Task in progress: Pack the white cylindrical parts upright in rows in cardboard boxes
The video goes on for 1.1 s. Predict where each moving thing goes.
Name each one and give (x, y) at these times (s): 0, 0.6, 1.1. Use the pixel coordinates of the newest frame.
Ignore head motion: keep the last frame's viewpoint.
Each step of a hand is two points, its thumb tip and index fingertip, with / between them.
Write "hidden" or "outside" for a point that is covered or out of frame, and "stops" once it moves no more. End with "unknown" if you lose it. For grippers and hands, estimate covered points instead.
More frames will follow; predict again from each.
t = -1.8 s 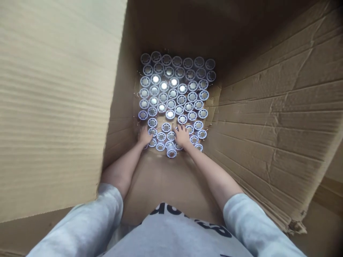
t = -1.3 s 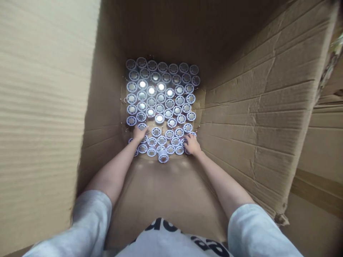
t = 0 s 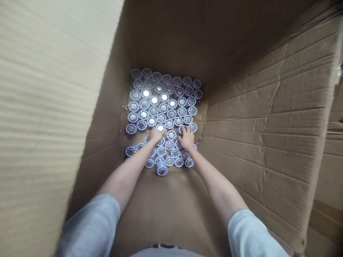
white cylindrical part: (182, 130) (186, 131) (192, 132)
right hand: (180, 136)/(181, 127) (185, 133)/(190, 125) (195, 130)/(194, 128)

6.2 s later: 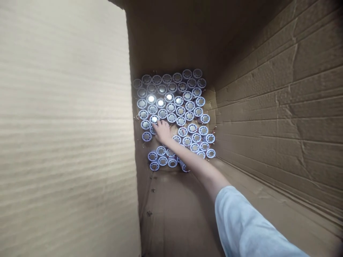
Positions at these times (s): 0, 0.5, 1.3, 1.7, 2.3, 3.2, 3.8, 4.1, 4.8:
white cylindrical part: hidden hidden hidden (171, 117) (171, 117) (173, 117) (174, 125) stops
right hand: (157, 133)/(152, 124) (150, 139)/(144, 138) (173, 136)/(169, 127) (164, 135)/(161, 124) (165, 132)/(160, 123) (171, 124)/(167, 116) (172, 131)/(167, 122) (176, 128)/(172, 121) (188, 119)/(186, 111)

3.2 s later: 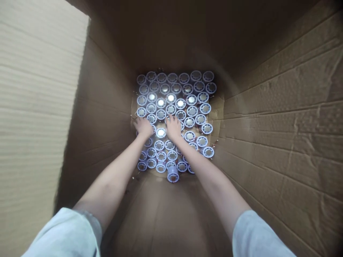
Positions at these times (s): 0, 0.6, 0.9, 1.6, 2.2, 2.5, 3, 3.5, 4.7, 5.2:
white cylindrical part: (170, 121) (168, 129) (168, 128) (168, 128) (168, 128) (168, 128) hidden hidden hidden hidden
left hand: (150, 127)/(146, 121) (155, 124)/(149, 116) (155, 125)/(149, 114) (166, 120)/(160, 112) (165, 125)/(165, 115) (171, 115)/(165, 107) (184, 120)/(182, 108) (184, 120)/(180, 110) (176, 115)/(172, 113) (173, 115)/(170, 110)
right hand: (167, 127)/(165, 119) (167, 135)/(163, 124) (172, 133)/(170, 124) (188, 126)/(187, 116) (185, 130)/(184, 123) (184, 131)/(184, 123) (199, 121)/(201, 115) (196, 119)/(203, 112) (189, 115)/(189, 106) (178, 109)/(178, 100)

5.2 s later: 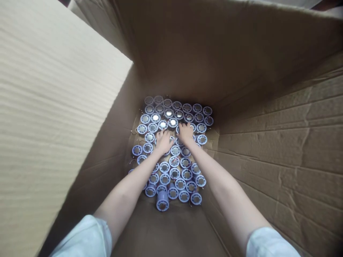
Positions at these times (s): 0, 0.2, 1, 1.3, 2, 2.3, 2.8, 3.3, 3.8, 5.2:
white cylindrical part: (181, 129) (180, 130) (193, 135) (185, 158) (175, 175) (181, 182) (180, 172) stops
left hand: (172, 139)/(170, 133) (163, 131)/(160, 124) (167, 134)/(164, 125) (168, 133)/(164, 123) (153, 138)/(151, 133) (148, 130)/(140, 123) (145, 132)/(139, 128) (144, 129)/(139, 123) (147, 127)/(142, 118) (175, 126)/(167, 120)
right hand: (177, 133)/(179, 125) (177, 133)/(180, 127) (201, 134)/(196, 131) (187, 152)/(185, 152) (175, 178)/(179, 170) (183, 186)/(181, 177) (168, 147)/(169, 143) (152, 131)/(150, 124) (152, 128)/(149, 119) (184, 129)/(185, 125)

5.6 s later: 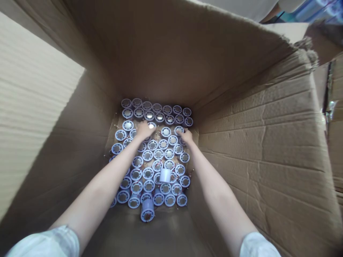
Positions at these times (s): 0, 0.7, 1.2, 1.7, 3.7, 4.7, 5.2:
white cylindrical part: (170, 120) (170, 120) (170, 120) (169, 120) (163, 121) (172, 140) (174, 159)
white cylindrical part: hidden hidden hidden hidden (155, 114) (156, 130) (200, 119)
left hand: (153, 128)/(147, 122) (150, 119)/(150, 119) (159, 115)/(161, 115) (134, 112)/(139, 111) (155, 119)/(156, 111) (163, 136)/(155, 124) (205, 139)/(194, 112)
right hand: (177, 130)/(180, 129) (182, 120)/(179, 121) (173, 122)/(178, 119) (169, 120)/(170, 120) (162, 116)/(164, 116) (177, 141)/(173, 137) unknown

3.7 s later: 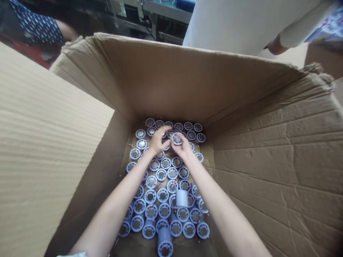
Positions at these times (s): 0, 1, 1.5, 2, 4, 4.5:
white cylindrical part: (177, 139) (189, 159) (192, 179) (194, 197) (196, 192) (196, 192)
white cylindrical part: (170, 133) (173, 149) (228, 147) hidden (164, 183) (164, 183)
white cylindrical part: hidden hidden hidden hidden (164, 152) (170, 176)
white cylindrical part: hidden hidden hidden hidden (181, 150) (170, 158)
left hand: (170, 138)/(171, 130) (180, 155)/(171, 143) (235, 166)/(218, 138) (174, 198)/(173, 183) (158, 141)/(162, 145) (170, 161)/(170, 162)
right hand: (176, 134)/(178, 134) (193, 159)/(189, 155) unknown

